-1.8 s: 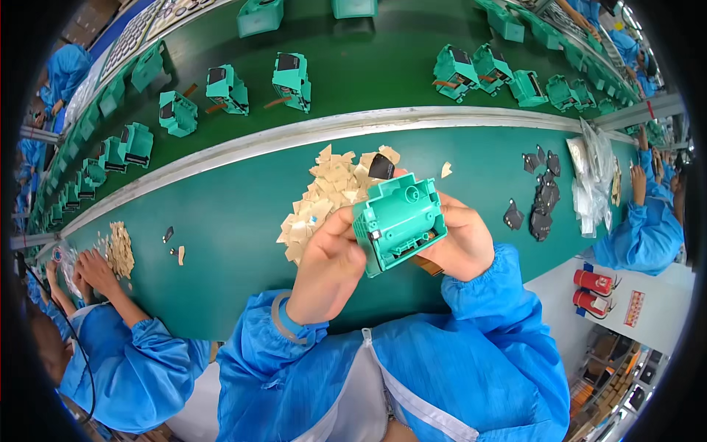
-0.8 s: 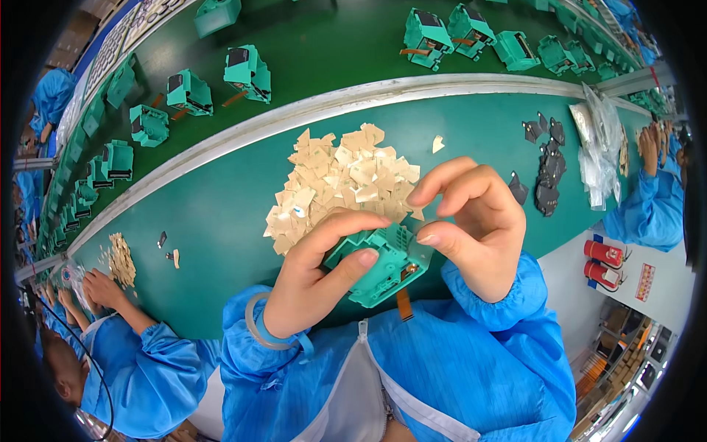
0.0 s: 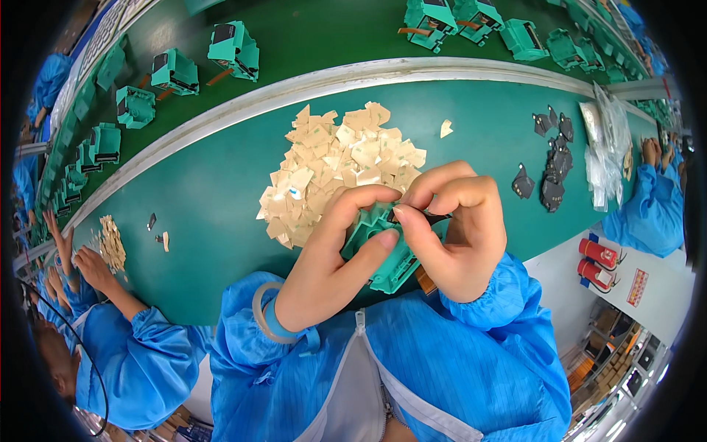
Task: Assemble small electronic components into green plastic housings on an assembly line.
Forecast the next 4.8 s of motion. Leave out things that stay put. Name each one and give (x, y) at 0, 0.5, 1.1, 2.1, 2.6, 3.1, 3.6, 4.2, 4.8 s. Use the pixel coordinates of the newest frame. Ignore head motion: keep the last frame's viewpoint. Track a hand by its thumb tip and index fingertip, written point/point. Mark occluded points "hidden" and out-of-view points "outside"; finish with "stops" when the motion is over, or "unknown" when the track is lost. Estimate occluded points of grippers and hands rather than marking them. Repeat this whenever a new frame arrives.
green plastic housing: (387, 249) (387, 246) (382, 237) (362, 231) (357, 235) (360, 243) (366, 243) (397, 240) (275, 26)
black adhesive flex patch: (420, 215) (417, 212) (418, 205) (398, 233) (392, 238) (394, 241) (398, 240) (409, 238) (268, 8)
left hand: (389, 238)/(390, 196) (393, 230)/(396, 196) (390, 225)/(395, 197) (375, 274)/(335, 213) (376, 283)/(326, 223) (380, 288)/(338, 248) (383, 292)/(338, 245) (382, 292)/(341, 253) (255, 38)/(247, 29)
right hand: (398, 213)/(435, 207) (397, 212)/(432, 210) (402, 207)/(431, 200) (384, 254)/(406, 232) (380, 257)/(400, 236) (390, 256)/(400, 240) (390, 257)/(403, 242) (386, 272)/(375, 195) (537, 195)/(544, 181)

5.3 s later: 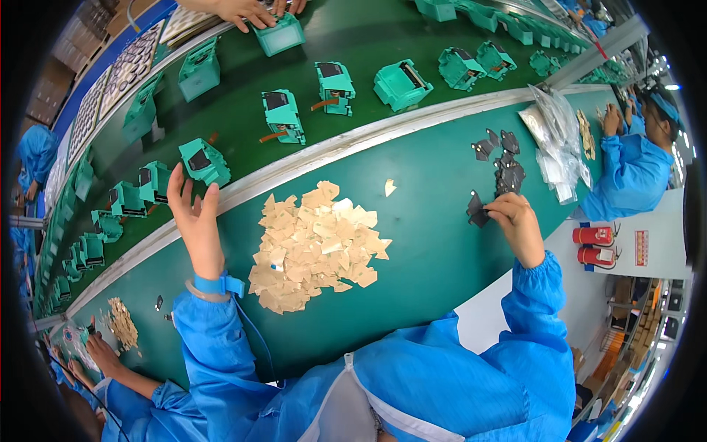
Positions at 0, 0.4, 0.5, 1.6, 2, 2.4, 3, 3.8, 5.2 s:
black adhesive flex patch: (478, 212) (399, 253) (373, 264) (346, 267) (348, 265) (353, 260) (329, 236) (380, 252) (393, 262)
beige backing paper: hidden (401, 255) (376, 264) (347, 264) (348, 264) (354, 259) (357, 226) hidden hidden
left hand: (209, 186)/(182, 167) (363, 288)/(381, 269) (359, 285)/(373, 269) (347, 281)/(340, 269) (349, 275)/(347, 267) (352, 272)/(351, 262) (335, 258)/(330, 247) (369, 264)/(367, 249) (373, 260)/(349, 230)
right hand: (494, 216)/(491, 206) (426, 256)/(414, 237) (401, 272)/(388, 253) (358, 274)/(356, 260) (362, 270)/(358, 260) (364, 262)/(359, 253) (382, 225)/(378, 219) (383, 245)/(381, 234) (390, 258)/(391, 250)

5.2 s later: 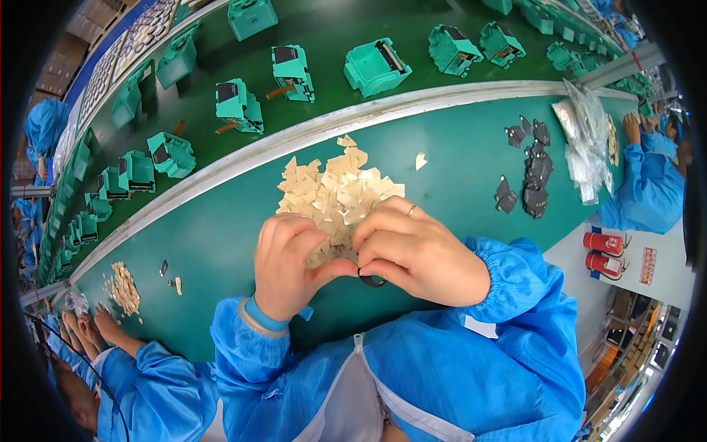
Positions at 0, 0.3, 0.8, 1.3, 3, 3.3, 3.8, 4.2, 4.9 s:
green plastic housing: (376, 66) (376, 66) (408, 144) (387, 210) (409, 234) (406, 228) (420, 227) (420, 223) (420, 216)
black adhesive flex patch: (371, 277) (358, 31) (383, 65) (359, 117) (405, 127) (431, 149) (443, 195) stops
left hand: (354, 266)/(325, 234) (319, 248)/(315, 239) (327, 232)/(316, 174) (366, 236)/(372, 209) (398, 246)/(382, 175) (395, 234)/(402, 204) (411, 225)/(412, 197) unknown
right hand: (371, 269)/(371, 262) (388, 104)/(379, 49) (438, 123)/(397, 75) (416, 180)/(376, 127) (424, 207)/(416, 138) (432, 186)/(443, 144) (431, 205)/(457, 185) (428, 205)/(451, 191) (428, 201)/(448, 191)

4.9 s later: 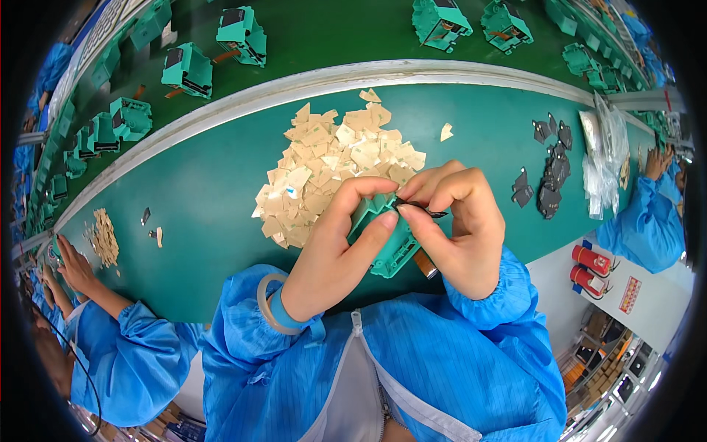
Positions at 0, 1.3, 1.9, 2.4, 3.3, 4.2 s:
green plastic housing: (389, 235) (396, 219) (410, 191) (413, 216) (421, 222) (438, 228)
black adhesive flex patch: (421, 209) (429, 187) (438, 212) (465, 212) (490, 208) (513, 212)
left hand: (393, 219)/(392, 189) (398, 212)/(397, 185) (385, 225)/(381, 189) (401, 261)/(385, 209) (411, 264)/(399, 241) (425, 266)/(411, 253)
right hand: (409, 211)/(435, 206) (413, 195)/(433, 183) (419, 234)/(431, 230) (413, 241)/(441, 215) (434, 243)/(455, 221) (453, 250)/(468, 227)

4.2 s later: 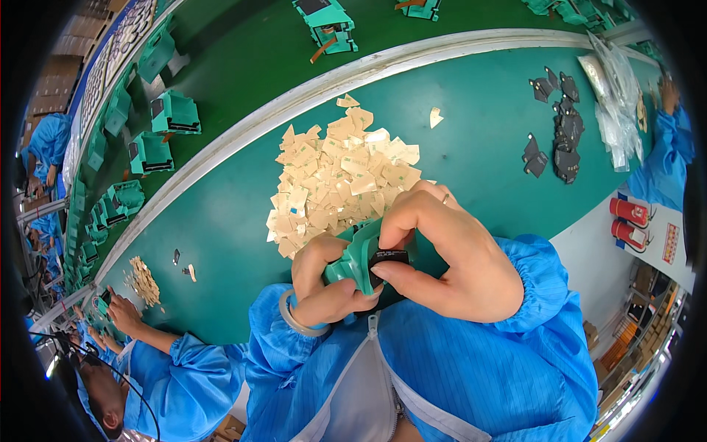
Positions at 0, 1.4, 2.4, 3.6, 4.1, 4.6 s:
green plastic housing: (359, 257) (230, 75) (201, 95) stops
black adhesive flex patch: (389, 259) (218, 74) (187, 95) stops
black adhesive flex patch: (534, 157) (549, 164) (442, 219) (380, 183) (425, 215) (427, 218)
beige backing paper: hidden hidden (441, 216) (411, 176) hidden hidden
left hand: (386, 279)/(352, 277) (235, 88)/(224, 84) (434, 232)/(431, 194) (391, 208)/(382, 191) (423, 232)/(414, 201) (421, 247)/(424, 219)
right hand: (393, 270)/(394, 249) (553, 184)/(557, 169) (458, 213)/(454, 192) (440, 176)/(437, 165) (445, 204)/(434, 196) (454, 214)/(435, 204)

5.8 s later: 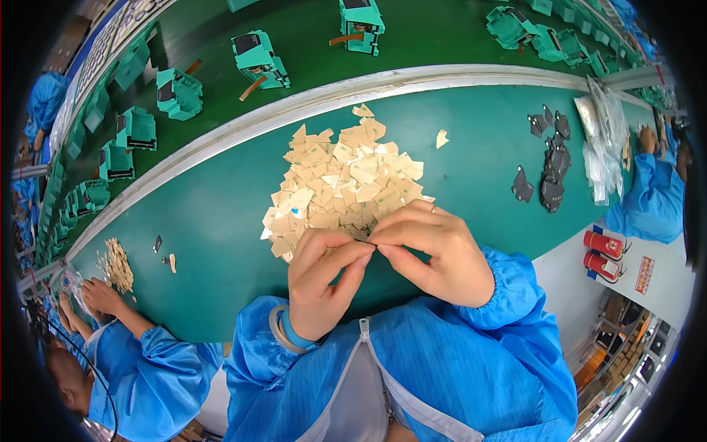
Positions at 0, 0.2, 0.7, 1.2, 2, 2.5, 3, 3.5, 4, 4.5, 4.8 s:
green plastic housing: (547, 42) (547, 42) (547, 42) (547, 42) (547, 42) (543, 44) (463, 236) (429, 252) (426, 249) (411, 274) (407, 265)
black adhesive flex patch: (370, 242) (371, 243) (368, 273) (371, 296) hidden hidden (454, 117) (407, 158) (418, 158) (430, 154) hidden
left hand: (363, 259)/(366, 246) (360, 258)/(361, 247) (362, 276)/(319, 214) (359, 284)/(334, 208) (350, 241)/(353, 207) (349, 255)/(348, 218) (377, 244)/(383, 176) (401, 286)/(390, 202) (404, 295)/(393, 210) (405, 278)/(413, 239) (394, 255)/(407, 233)
right hand: (390, 251)/(383, 241) (398, 234)/(392, 230) (386, 245)/(377, 225) (370, 289)/(385, 281) (492, 35)/outside (540, 59)/(543, 21) (524, 206)/(469, 127) (459, 227)/(418, 171) (457, 226)/(425, 171) (436, 245)/(445, 174) (434, 242)/(458, 216)

